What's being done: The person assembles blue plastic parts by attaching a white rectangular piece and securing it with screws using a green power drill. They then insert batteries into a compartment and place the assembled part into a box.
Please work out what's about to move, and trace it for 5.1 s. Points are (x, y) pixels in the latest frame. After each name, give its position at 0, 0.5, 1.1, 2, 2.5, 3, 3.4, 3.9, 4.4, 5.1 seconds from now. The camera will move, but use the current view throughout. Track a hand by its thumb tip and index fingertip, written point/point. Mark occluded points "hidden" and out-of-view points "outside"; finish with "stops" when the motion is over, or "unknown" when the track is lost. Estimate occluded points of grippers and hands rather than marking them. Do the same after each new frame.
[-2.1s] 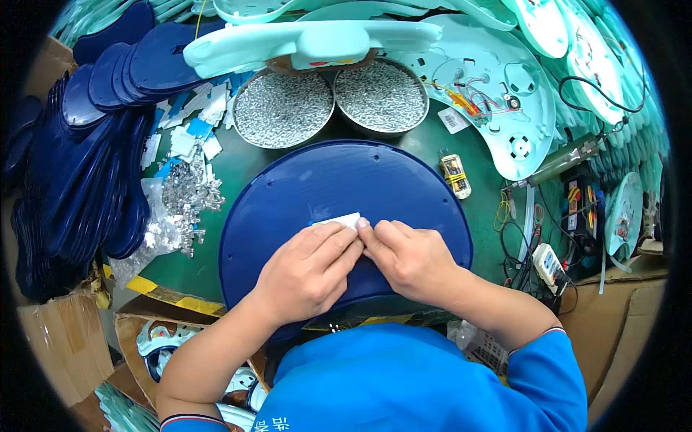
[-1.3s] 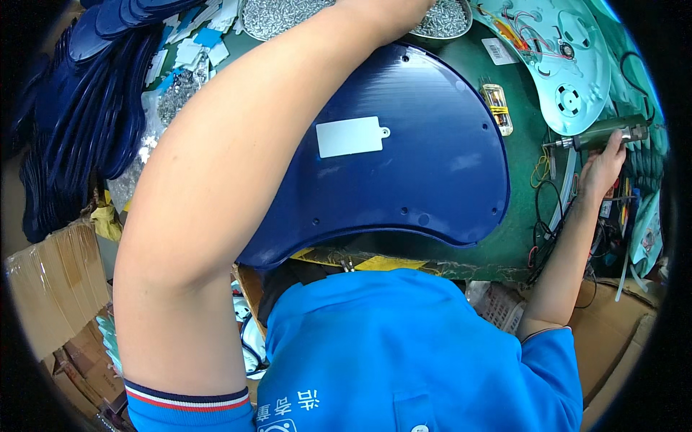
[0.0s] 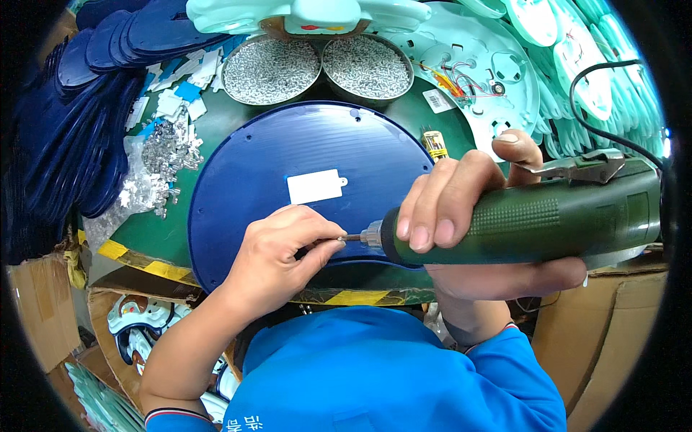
green electric screwdriver: (530, 219) (543, 258) (469, 254) (117, 244) outside outside (454, 30) outside outside (550, 81)
left hand: (340, 247)/(340, 237) (336, 250)/(349, 236) (344, 253)/(335, 242) (295, 242)/(300, 222) (264, 95)/(258, 90) (337, 135)/(333, 125) (342, 175)/(338, 161) (333, 207)/(318, 190) (321, 121)/(302, 98) (361, 145)/(362, 132)
right hand: (592, 290)/(500, 99) (561, 348)/(485, 150) (503, 328)/(387, 169) (450, 328)/(304, 120) (558, 129)/(418, 23) (453, 59)/(383, 30) (584, 163)/(430, 20) (543, 161)/(375, 55) (557, 138)/(415, 18) (582, 185)/(496, 95)

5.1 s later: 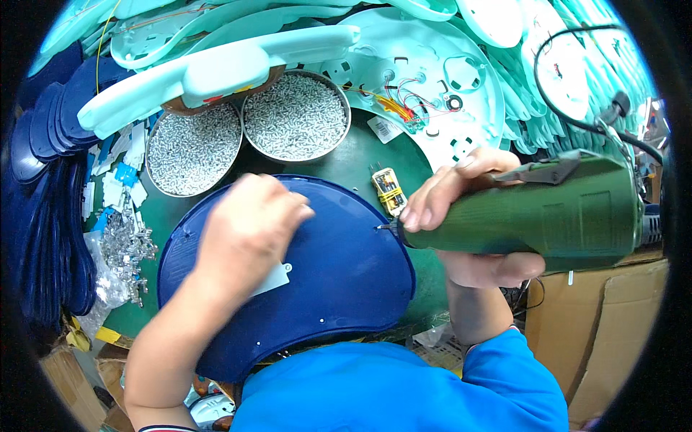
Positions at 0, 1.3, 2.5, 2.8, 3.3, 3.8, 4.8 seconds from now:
green electric screwdriver: (530, 216) (543, 262) (527, 189) (496, 198) (543, 224) (139, 343) (122, 196)
left hand: (302, 215)/(299, 203) (376, 295)/(369, 280) (356, 259)/(348, 247) (346, 253)/(358, 239) (347, 257)/(349, 240) (209, 275)/(202, 267) (206, 246)/(188, 245)
right hand: (553, 284)/(449, 150) (565, 312)/(471, 225) (565, 240)/(462, 131) (505, 228)/(445, 152) (596, 280)/(513, 126) outside/(104, 160) (101, 306)/(125, 171)

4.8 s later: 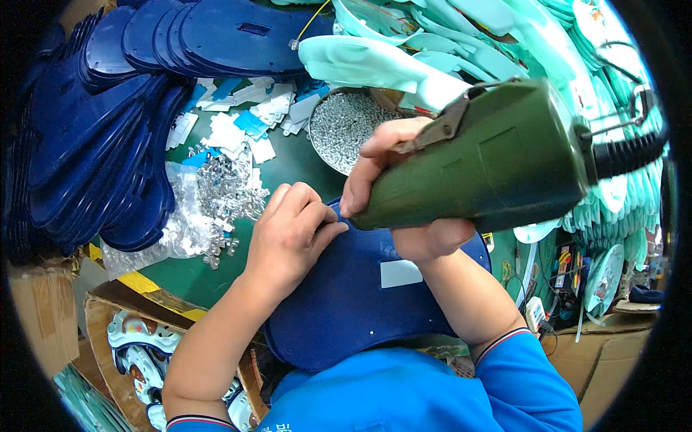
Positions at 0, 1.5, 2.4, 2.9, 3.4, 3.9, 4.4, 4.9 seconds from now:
navy blue kidney-shaped plastic panel: (378, 283) (378, 283) (378, 283) (378, 283) (378, 283) (381, 258) outside hidden
white rectangular battery cover: (401, 273) hidden hidden hidden hidden (399, 300) (131, 431) hidden
green electric screwdriver: (481, 164) (477, 294) (418, 419) (419, 423) (401, 368) (557, 249) (550, 247) (541, 245)
left hand: (338, 228)/(324, 221) (332, 168)/(329, 162) (285, 347)/(277, 336) (290, 345)/(273, 338) (303, 341)/(281, 324) (313, 338)/(290, 333) unknown
right hand: (474, 242)/(358, 126) (531, 369)/(396, 199) outside/(283, 317) outside/(279, 323) outside/(270, 340) (577, 246)/(560, 219) unknown

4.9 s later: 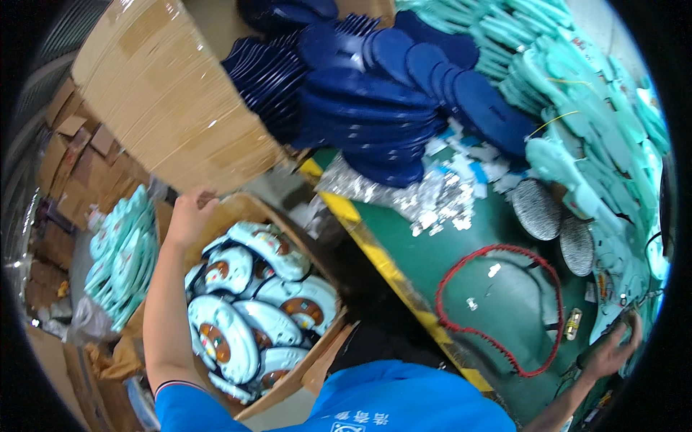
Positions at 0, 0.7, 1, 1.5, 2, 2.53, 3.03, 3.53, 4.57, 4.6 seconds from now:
green electric screwdriver: (605, 340) (613, 355) stops
navy blue kidney-shaped plastic panel: hidden (383, 47) (325, 1) (401, 93) (441, 161) (454, 281) (483, 269) (483, 269) (475, 273) (475, 274)
mint green toy housing with wiring: hidden (611, 97) (604, 83) (513, 305) (537, 304) stops
left hand: (216, 201)/(214, 190) (340, 46)/(349, 39) (277, 10)/(274, 22) (309, 87)/(315, 91) (392, 196)/(404, 183) (393, 251)/(419, 267) (406, 229)/(493, 254) (440, 245)/(477, 271) (421, 246)/(470, 281) (421, 246)/(469, 281)
right hand: (623, 328)/(636, 316) (650, 188)/(659, 175) (630, 115)/(633, 104) (540, 380)/(541, 364) (470, 306)/(472, 284) (503, 279)/(493, 273) (499, 297)/(504, 287) (502, 292)/(503, 286) (513, 299)/(516, 285) (514, 298)/(518, 285)

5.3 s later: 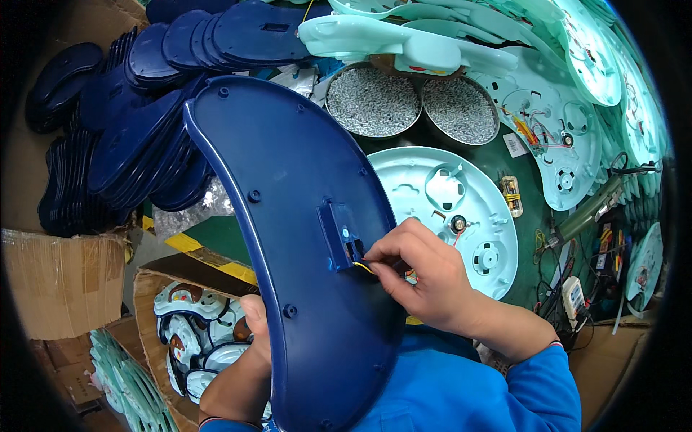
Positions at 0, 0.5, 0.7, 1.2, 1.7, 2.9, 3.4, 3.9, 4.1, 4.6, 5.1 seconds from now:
navy blue kidney-shaped plastic panel: (319, 248) (317, 250) (323, 247) (338, 226) (418, 181) (397, 230) (433, 206) (489, 200) (408, 183) (392, 175) (392, 175)
battery pack with yellow wire: (511, 197) (511, 197) (511, 197) (511, 197) (511, 197) (511, 197) (511, 197) (508, 189) (506, 186) (407, 156) (401, 154)
left hand: (227, 279)/(322, 257) (230, 296)/(311, 272) (242, 298)/(326, 250) (298, 317)/(340, 224) (267, 204)/(264, 196) (351, 210)/(305, 155) (355, 206)/(301, 103) (417, 294)/(476, 227) (387, 246)/(412, 198) (413, 279)/(426, 271) (430, 307)/(443, 294)
right hand: (373, 268)/(374, 256) (371, 273)/(369, 258) (371, 262)/(370, 253) (398, 258)/(389, 239) (562, 177)/(457, 132) (470, 190)/(387, 199) (573, 281)/(391, 194) (493, 211)/(516, 161) (501, 198)/(516, 181) (409, 169)/(400, 139) (400, 164)/(391, 136)

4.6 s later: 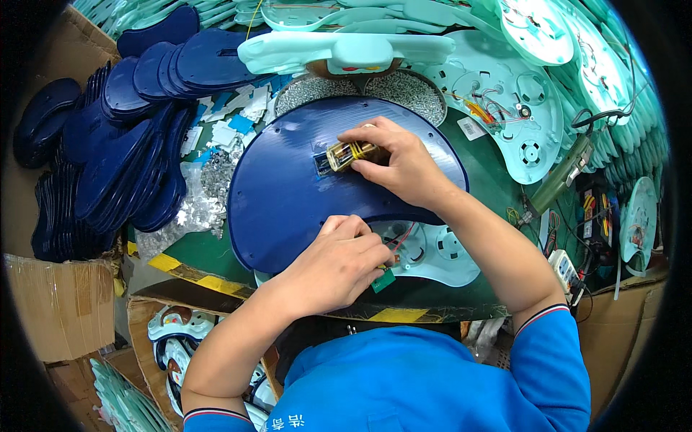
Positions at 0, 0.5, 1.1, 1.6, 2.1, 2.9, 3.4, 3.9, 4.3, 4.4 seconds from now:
navy blue kidney-shaped plastic panel: (335, 173) (335, 173) (335, 173) (335, 173) (335, 173) (335, 173) (356, 216) (365, 214) (364, 221) (365, 220)
battery pack with yellow wire: (351, 153) (346, 152) (341, 150) (344, 152) (341, 153) (469, 163) stops
left hand: (376, 273)/(388, 263) (396, 298)/(405, 282) (364, 281)/(383, 287) (382, 288)/(404, 291) (359, 275)/(379, 288) (306, 237)/(294, 213) (264, 228)/(236, 212) (298, 197)/(272, 181) (325, 191)/(290, 167) (327, 192)/(292, 167)
right hand: (357, 166)/(343, 139) (348, 162)/(336, 138) (344, 163)/(332, 139) (348, 161)/(334, 137) (347, 162)/(332, 137) (468, 168)/(477, 159) (448, 209)/(478, 188) (409, 176)/(444, 156) (403, 153)/(430, 157) (397, 158)/(419, 145)

